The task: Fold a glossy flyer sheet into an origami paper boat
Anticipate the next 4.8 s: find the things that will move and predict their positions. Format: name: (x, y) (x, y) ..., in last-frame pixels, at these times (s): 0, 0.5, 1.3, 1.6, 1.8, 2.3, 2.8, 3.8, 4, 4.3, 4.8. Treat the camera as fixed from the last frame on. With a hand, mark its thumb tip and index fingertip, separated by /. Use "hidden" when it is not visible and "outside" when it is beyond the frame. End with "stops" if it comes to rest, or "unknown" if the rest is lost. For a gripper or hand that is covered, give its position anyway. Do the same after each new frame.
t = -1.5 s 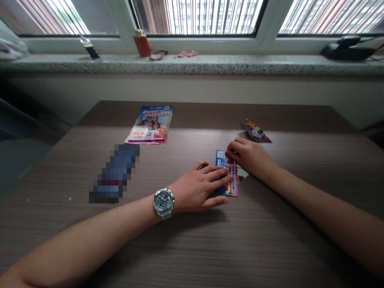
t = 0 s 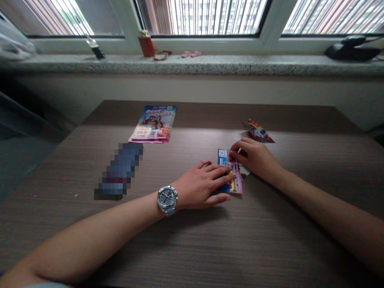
left hand: (231, 199)/(238, 176) (226, 191)/(232, 171) (219, 178)/(230, 163) stops
right hand: (232, 152)/(233, 155) (235, 168)/(234, 169) (229, 166)/(232, 169) (228, 166)/(231, 168) (229, 167)/(232, 168) (230, 180)/(234, 179) (232, 187)/(232, 182) (243, 184)/(233, 172) (246, 179)/(235, 170) (246, 177)/(237, 170) (246, 177)/(238, 173)

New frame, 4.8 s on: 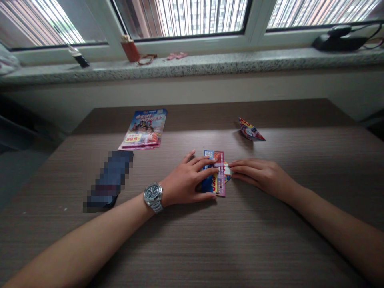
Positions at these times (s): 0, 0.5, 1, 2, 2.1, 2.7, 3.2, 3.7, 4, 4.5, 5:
partly folded glossy flyer: (216, 173) (216, 170) (218, 170) (226, 172) (227, 172) (222, 162) (218, 169) (219, 171) (220, 171) (220, 174) (220, 176)
left hand: (216, 200)/(221, 171) (216, 193)/(222, 170) (216, 201)/(222, 169) (207, 171)/(212, 168) (208, 172)/(213, 168) (206, 166)/(209, 152) (206, 169)/(211, 159) (208, 170)/(212, 158) (208, 174)/(213, 159) (210, 175)/(212, 165) (209, 175)/(214, 165)
right hand: (237, 178)/(229, 175) (239, 177)/(227, 174) (240, 173)/(230, 171) (236, 184)/(231, 169) (239, 178)/(232, 171) (239, 164)/(234, 161) (237, 165)/(234, 147) (232, 170)/(227, 156) (232, 170)/(227, 157) (231, 171)/(227, 159) (230, 179)/(221, 163)

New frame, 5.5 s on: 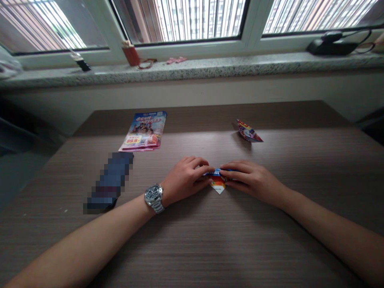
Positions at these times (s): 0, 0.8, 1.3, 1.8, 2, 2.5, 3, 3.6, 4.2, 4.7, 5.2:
left hand: (211, 180)/(215, 171) (212, 181)/(215, 175) (211, 183)/(217, 176) (212, 184)/(217, 177) (211, 183)/(217, 176) (212, 182)/(217, 176) (213, 183)/(217, 177) (213, 183)/(220, 173) (215, 178)/(218, 173) (215, 176)/(215, 177) (219, 178)/(217, 181)
right hand: (229, 183)/(219, 175) (227, 185)/(218, 178) (228, 185)/(218, 179) (227, 186)/(218, 175) (227, 186)/(218, 176) (227, 182)/(217, 176) (227, 179)/(223, 172) (227, 176)/(224, 171) (227, 177)/(227, 176) (226, 176)/(227, 178) (224, 180)/(224, 181)

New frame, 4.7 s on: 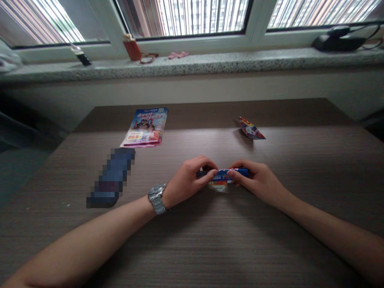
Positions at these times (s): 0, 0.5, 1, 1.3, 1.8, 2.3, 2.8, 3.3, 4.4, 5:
left hand: (218, 172)/(217, 174) (221, 175)/(219, 177) (222, 177)/(221, 181) (223, 178)/(221, 181) (221, 176)/(218, 181) (218, 174)/(217, 179) (216, 170)/(215, 173) (214, 167)/(214, 170) (213, 166)/(212, 169) (209, 167)/(206, 171)
right hand: (228, 173)/(229, 175) (226, 176)/(226, 177) (225, 177)/(226, 180) (225, 177)/(226, 180) (230, 174)/(230, 178) (237, 174)/(226, 176) (236, 172)/(233, 176) (237, 168)/(233, 166) (239, 167)/(236, 171) (237, 168)/(232, 166)

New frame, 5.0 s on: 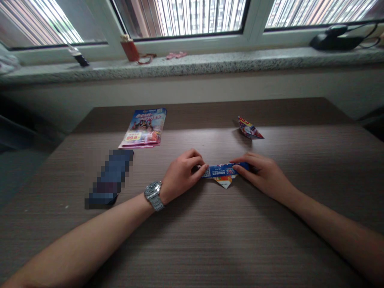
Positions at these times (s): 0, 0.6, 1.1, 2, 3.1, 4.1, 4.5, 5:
left hand: (207, 167)/(205, 171) (219, 189)/(225, 172) (219, 188)/(225, 172) (213, 183)/(222, 168) (209, 174)/(218, 160) (211, 176)/(218, 161) (212, 178)/(217, 163) (210, 175)/(215, 163)
right hand: (236, 167)/(230, 165) (234, 164)/(229, 160) (229, 171)/(219, 161) (228, 171)/(222, 164) (217, 171)/(220, 170) (225, 187)/(217, 177) (225, 189)/(215, 179) (225, 189)/(213, 179)

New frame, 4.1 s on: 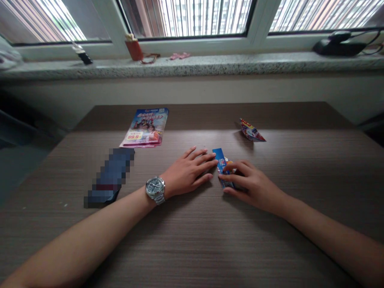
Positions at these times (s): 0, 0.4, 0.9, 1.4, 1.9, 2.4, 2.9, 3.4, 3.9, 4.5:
left hand: (212, 178)/(220, 163) (213, 180)/(219, 165) (211, 177)/(216, 165) (211, 177)/(221, 165) (212, 181)/(218, 171) (212, 180)/(219, 170) (213, 178)/(219, 171) (214, 178)/(218, 172) (212, 174)/(214, 170) (210, 170)/(212, 167)
right hand: (226, 190)/(219, 179) (227, 192)/(217, 181) (227, 191)/(215, 182) (229, 189)/(218, 179) (231, 180)/(223, 172) (232, 180)/(223, 172) (232, 181)/(224, 173) (231, 179)/(223, 174) (231, 182)/(222, 176) (228, 181)/(219, 172)

